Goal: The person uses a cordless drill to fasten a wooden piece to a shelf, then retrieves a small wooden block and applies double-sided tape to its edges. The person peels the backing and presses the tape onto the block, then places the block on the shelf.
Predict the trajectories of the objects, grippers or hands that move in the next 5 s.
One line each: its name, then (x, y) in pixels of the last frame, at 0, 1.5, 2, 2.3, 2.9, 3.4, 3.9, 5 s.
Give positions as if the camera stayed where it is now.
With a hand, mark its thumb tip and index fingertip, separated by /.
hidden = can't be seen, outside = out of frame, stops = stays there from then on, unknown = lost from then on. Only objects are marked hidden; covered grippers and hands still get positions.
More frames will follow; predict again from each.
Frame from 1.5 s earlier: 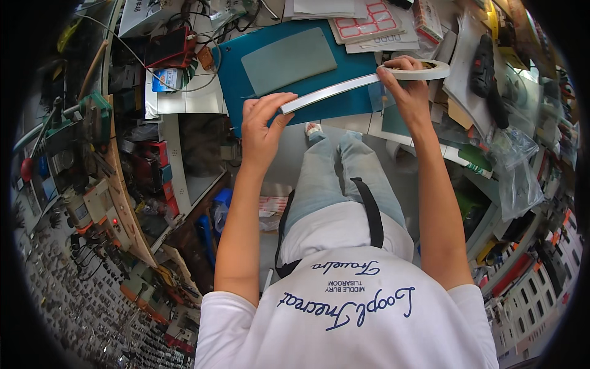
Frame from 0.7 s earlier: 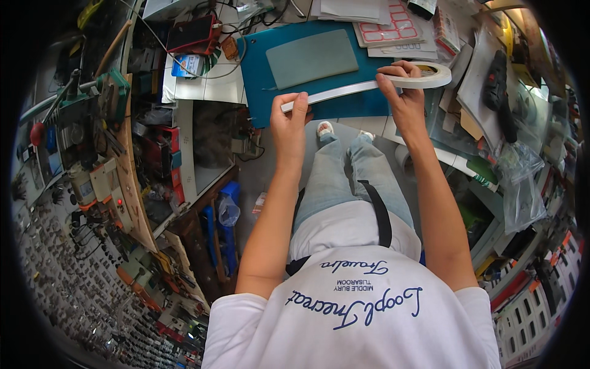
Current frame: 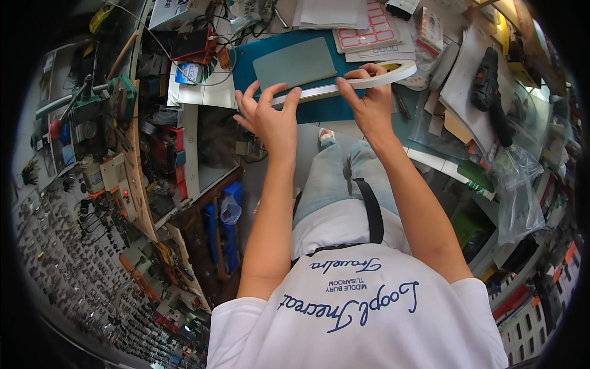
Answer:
white double-sided tape roll: (384, 74) (385, 66) (384, 61) (385, 63) (383, 57) (410, 45) (388, 65) (313, 54)
square light wooden board: (313, 96) (304, 101) (304, 102) (307, 102) (310, 99) (311, 96) (299, 102) (282, 188)
left hand: (300, 92)/(287, 90) (340, 91)/(338, 80) (342, 84)/(346, 73) (340, 89)/(348, 72) (348, 93)/(342, 84) (348, 93)/(346, 82) (313, 99)/(307, 87) (310, 174)/(318, 136)
right hand: (337, 83)/(348, 81) (351, 83)/(362, 67) (353, 83)/(360, 67) (356, 83)/(363, 68) (359, 82)/(364, 64) (386, 71)/(392, 54) (374, 89)/(385, 84) (313, 192)/(317, 157)

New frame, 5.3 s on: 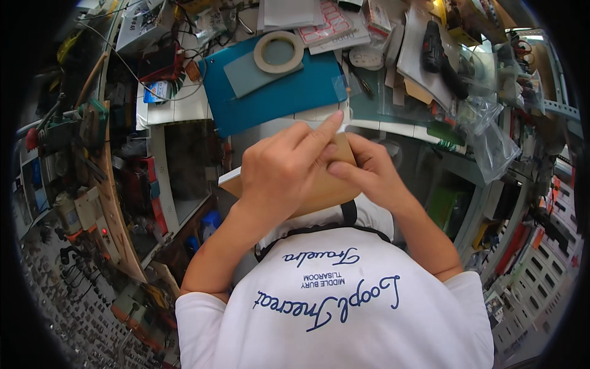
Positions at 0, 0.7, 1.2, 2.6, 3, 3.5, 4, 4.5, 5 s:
square light wooden board: (304, 180) (294, 164) (317, 157) (369, 167) (377, 165) (380, 163) (378, 165) (372, 168) (352, 180)
left hand: (323, 152)/(336, 115) (340, 152)/(361, 136) (364, 152)/(387, 128) (352, 131)/(366, 110) (362, 126)/(369, 106) (368, 124)/(371, 104) (362, 127)/(370, 106) (355, 135)/(365, 112) (368, 158)/(367, 131)
right hand: (331, 163)/(326, 150) (375, 148)/(377, 154) (404, 134)/(406, 130) (423, 180)/(421, 186) (417, 181)/(415, 183) (419, 179)/(421, 189) (422, 180)/(420, 183) (425, 178)/(426, 179) (379, 146)/(370, 121)

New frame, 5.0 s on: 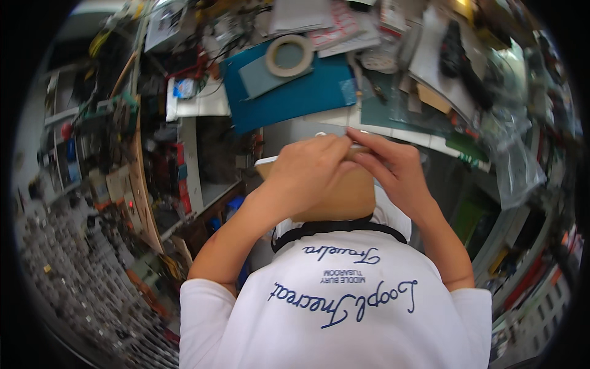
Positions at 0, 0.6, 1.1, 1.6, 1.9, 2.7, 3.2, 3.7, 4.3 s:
square light wooden board: (327, 189) (310, 179) (297, 158) (295, 196) (301, 200) (333, 149) (272, 124) (290, 124) (309, 157)
left hand: (349, 169)/(349, 142) (265, 163)/(271, 144) (303, 165)/(293, 127) (312, 194)/(312, 160) (322, 208)/(321, 169) (314, 162)/(334, 123) (195, 58)/(272, 70) (240, 60)/(271, 85) (293, 95)/(304, 124)
right hand: (360, 157)/(352, 131) (375, 164)/(367, 143) (326, 174)/(309, 137) (320, 189)/(303, 171) (331, 192)/(309, 179) (363, 149)/(363, 121) (333, 108)/(334, 86) (332, 147)/(342, 141) (316, 133)/(330, 142)

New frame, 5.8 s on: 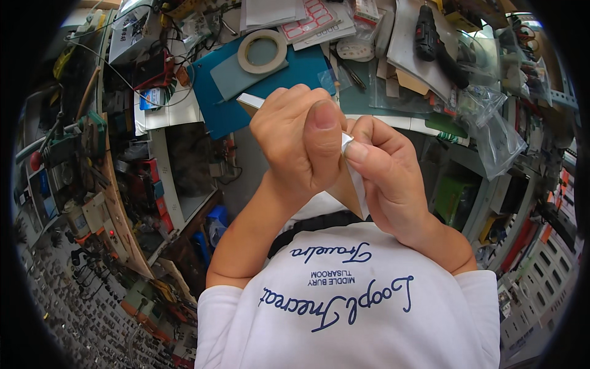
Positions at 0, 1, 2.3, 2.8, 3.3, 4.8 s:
square light wooden board: (336, 166) (300, 123) (313, 115) (301, 96) (382, 122) (369, 147)
left hand: (337, 105)/(325, 134) (245, 29)/(282, 63) (226, 2)/(276, 54) (203, 9)/(246, 35) (351, 147)/(326, 29) (345, 143)/(350, 125)
right hand: (349, 144)/(360, 158) (343, 164)/(331, 148) (344, 135)/(323, 110) (335, 147)/(342, 80) (398, 65)/(372, 53) (395, 117)/(388, 108)

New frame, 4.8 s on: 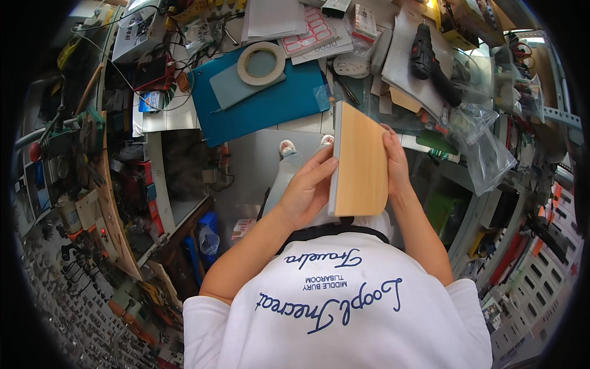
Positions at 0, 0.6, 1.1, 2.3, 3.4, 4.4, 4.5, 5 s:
square light wooden board: (360, 163) (352, 165) (337, 158) (332, 169) (389, 152) (303, 183) (321, 175) (358, 174)
left hand: (336, 159)/(342, 141) (324, 156)/(332, 157) (313, 147)/(327, 151) (311, 159)/(327, 166) (360, 149)/(359, 142) (301, 129)/(324, 135) (295, 134)/(322, 141) (328, 147)/(332, 161)
right hand: (387, 134)/(380, 125) (370, 161)/(366, 164) (337, 141)/(345, 143) (335, 150)/(346, 151) (415, 136)/(410, 132) (334, 174)/(332, 169) (351, 173)/(352, 163) (382, 166)/(376, 163)

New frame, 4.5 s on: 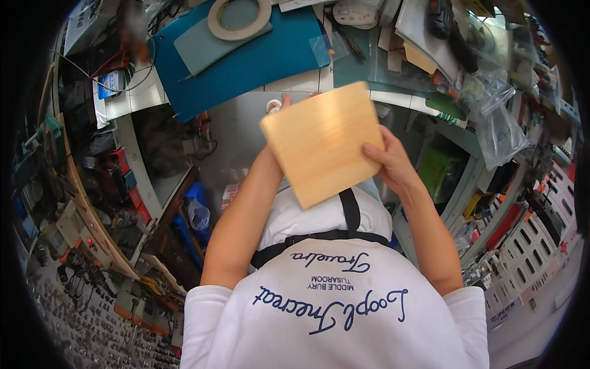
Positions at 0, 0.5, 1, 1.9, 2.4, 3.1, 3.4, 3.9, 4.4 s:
square light wooden board: (323, 145) (361, 138) (359, 121) (341, 135) (378, 110) (419, 91) (398, 91) outside outside
left hand: (286, 96)/(321, 102) (325, 107)/(330, 123) (323, 102)/(341, 109) (314, 115)/(331, 123) (322, 92)/(346, 91) (378, 54)/(369, 54) outside/(348, 31) unknown
right hand: (362, 144)/(359, 130) (399, 137)/(388, 130) (366, 91)/(373, 94) (349, 109)/(357, 111) (401, 87)/(400, 84) (435, 111)/(435, 90) (404, 124)/(411, 102) (442, 79)/(455, 25) unknown

